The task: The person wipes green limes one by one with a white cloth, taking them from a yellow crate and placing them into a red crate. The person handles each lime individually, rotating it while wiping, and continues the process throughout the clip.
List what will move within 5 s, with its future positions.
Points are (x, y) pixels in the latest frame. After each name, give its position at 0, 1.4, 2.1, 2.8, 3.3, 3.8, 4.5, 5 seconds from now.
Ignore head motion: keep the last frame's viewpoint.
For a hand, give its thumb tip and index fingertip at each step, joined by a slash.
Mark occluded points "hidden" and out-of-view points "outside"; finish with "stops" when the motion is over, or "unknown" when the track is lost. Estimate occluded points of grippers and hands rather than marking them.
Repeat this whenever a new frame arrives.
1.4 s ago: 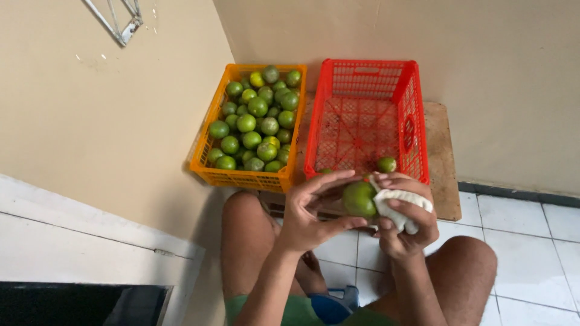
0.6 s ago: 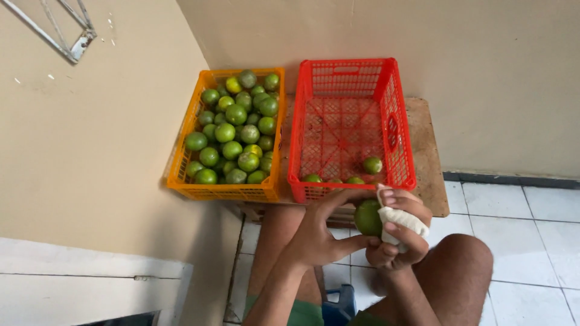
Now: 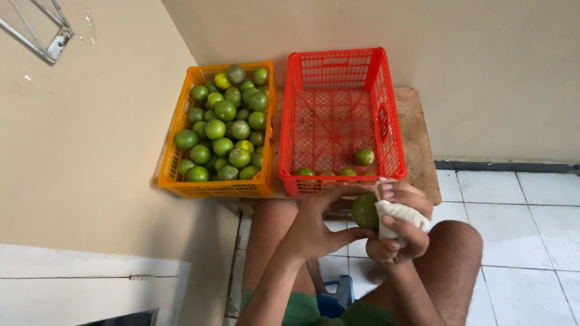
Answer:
green lime: (367, 211) (325, 153) (356, 168) (357, 171) (349, 166) stops
white cloth: (399, 216) (430, 166) (427, 163) (423, 162) (422, 160) (421, 159) (355, 152) (330, 156)
left hand: (378, 231)/(374, 190) (340, 169)/(324, 138) (359, 175)/(362, 160) (371, 171)/(382, 160) (369, 159)/(382, 160) (365, 161)/(381, 145) (285, 126)/(288, 110) (220, 142)/(210, 117)
right hand: (388, 251)/(385, 221) (454, 166)/(452, 154) (453, 165)/(449, 152) (447, 162)/(444, 150) (446, 159)/(444, 146) (445, 159)/(442, 145) (348, 155)/(347, 144) (326, 160)/(320, 147)

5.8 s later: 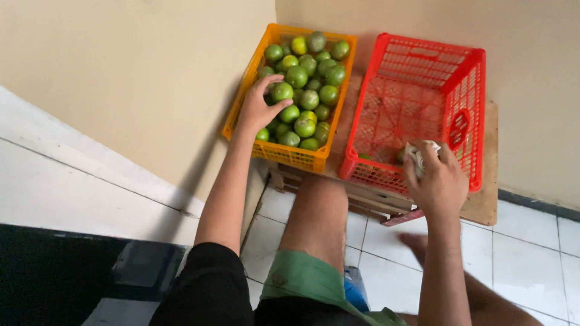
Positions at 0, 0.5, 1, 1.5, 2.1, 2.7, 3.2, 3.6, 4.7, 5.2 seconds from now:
green lime: (282, 92) (279, 91) (280, 94) (280, 94) (278, 92) (276, 89) (437, 136) (438, 136) (431, 130) (428, 134)
white cloth: (418, 156) (417, 153) (418, 155) (418, 153) (418, 152) (399, 139) (478, 131) (476, 132) (471, 136) (459, 127)
left hand: (293, 104)/(282, 78) (290, 91)/(280, 79) (293, 93)/(280, 83) (290, 95)/(278, 86) (287, 94)/(277, 87) (289, 92)/(277, 84) (455, 148)/(454, 115) (456, 152)/(469, 112) (452, 139)/(457, 107) (437, 148)/(451, 118)
right hand: (406, 157)/(413, 144) (402, 161)/(407, 143) (401, 161)/(409, 145) (403, 157)/(409, 143) (403, 160)/(409, 144) (388, 142)/(389, 129) (495, 129)/(500, 106) (455, 136)/(477, 110) (461, 137)/(475, 111) (438, 139)/(444, 118)

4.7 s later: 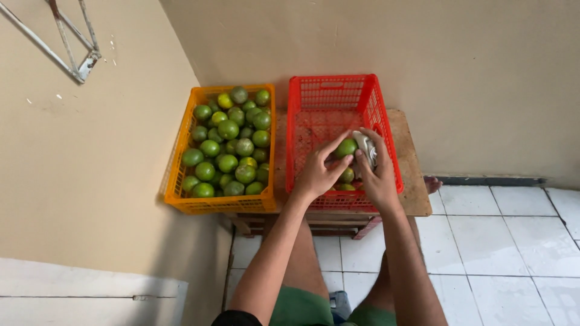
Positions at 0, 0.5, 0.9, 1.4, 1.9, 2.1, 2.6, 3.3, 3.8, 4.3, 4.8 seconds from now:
green lime: (346, 149) (344, 152) (342, 155) (353, 193) (349, 207) (347, 213) (342, 209) (350, 222) (347, 222) (344, 215) (346, 227)
white cloth: (365, 149) (350, 146) (353, 148) (373, 184) (358, 210) (368, 209) (357, 218) (372, 209) (370, 212) (361, 225) (367, 229)
left hand: (352, 155)/(349, 128) (345, 165)/(346, 139) (344, 164)/(339, 140) (357, 203)/(351, 173) (344, 217)/(352, 190) (350, 223)/(347, 194) (347, 225)/(346, 197) (350, 237)/(346, 203) (348, 237)/(345, 203) (344, 227)/(345, 199) (348, 241)/(348, 208)
right hand: (359, 151)/(361, 129) (339, 159)/(337, 141) (339, 161)/(337, 144) (367, 202)/(361, 182) (335, 224)/(335, 210) (350, 227)/(350, 210) (335, 231)/(335, 222) (369, 220)/(359, 199) (362, 235)/(356, 213) (342, 234)/(343, 230) (351, 247)/(349, 234)

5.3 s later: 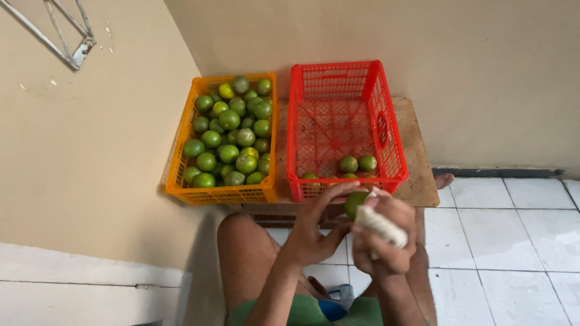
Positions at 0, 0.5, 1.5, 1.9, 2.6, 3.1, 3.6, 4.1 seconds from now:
green lime: (359, 206) (348, 198) (341, 195) (343, 199) (339, 198) (342, 201) (338, 196) (345, 197)
white cloth: (380, 225) (363, 206) (350, 206) (365, 187) (355, 199) (366, 190) (365, 189) (371, 183)
left hand: (353, 222)/(357, 185) (349, 210)/(345, 187) (339, 215)/(341, 182) (341, 215)/(338, 180) (343, 215)/(335, 185) (346, 219)/(341, 181) (346, 216)/(335, 176) (349, 214)/(344, 181)
right hand: (356, 227)/(367, 235) (340, 211)/(339, 213) (334, 214)/(328, 209) (353, 209)/(354, 189) (338, 219)/(334, 205) (359, 207)/(354, 191) (358, 205)/(354, 190) (365, 203)/(362, 183)

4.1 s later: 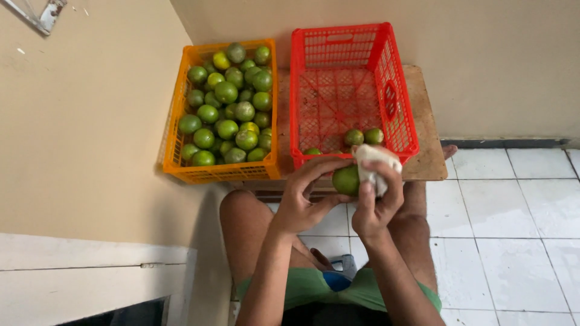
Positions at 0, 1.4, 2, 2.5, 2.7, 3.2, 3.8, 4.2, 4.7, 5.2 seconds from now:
green lime: (347, 179) (347, 183) (353, 178) (362, 184) (357, 182) (355, 202) (343, 198) (340, 193) (348, 205) (341, 192)
white cloth: (376, 164) (371, 187) (378, 168) (390, 170) (389, 169) (385, 193) (375, 197) (367, 208) (384, 194) (371, 192)
left hand: (351, 197)/(346, 161) (360, 203)/(349, 162) (357, 193)/(353, 160) (368, 202)/(365, 163) (363, 203)/(356, 160) (365, 220)/(361, 178) (354, 218)/(347, 178) (346, 204)/(344, 174) (354, 233)/(332, 162) (348, 215)/(323, 151)
right hand: (370, 186)/(365, 163) (354, 215)/(350, 194) (359, 178)/(362, 164) (381, 185)/(381, 168) (391, 189)/(390, 169) (373, 223)/(366, 198) (362, 228)/(355, 204) (348, 238)/(342, 218) (375, 235)/(370, 203) (360, 221)/(352, 194)

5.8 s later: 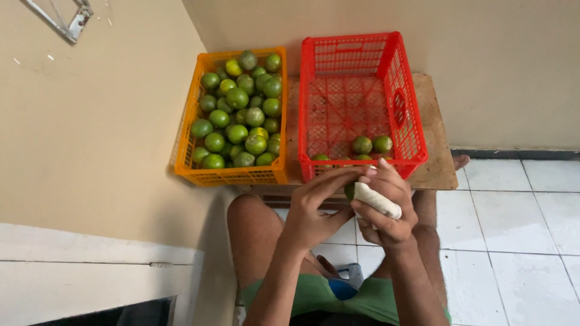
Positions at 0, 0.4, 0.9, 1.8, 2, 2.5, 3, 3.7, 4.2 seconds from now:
green lime: (354, 191) (355, 197) (350, 195) (358, 182) (356, 177) (365, 184) (365, 190) (369, 193) (356, 182)
white cloth: (377, 200) (381, 190) (373, 204) (375, 181) (374, 174) (380, 168) (390, 176) (396, 181) (391, 184)
left hand: (366, 199)/(364, 169) (363, 205)/(359, 177) (359, 207)/(354, 175) (366, 200)/(359, 166) (358, 194)/(357, 161) (369, 199)/(368, 167) (367, 203)/(354, 172) (375, 209)/(371, 180) (363, 205)/(349, 162)
right hand: (350, 210)/(351, 206) (360, 213)/(358, 198) (355, 228)/(347, 214) (391, 167)/(380, 153) (382, 167)/(377, 149) (386, 170)/(380, 153) (392, 200)/(394, 173) (396, 217)/(373, 184) (388, 207)/(372, 178)

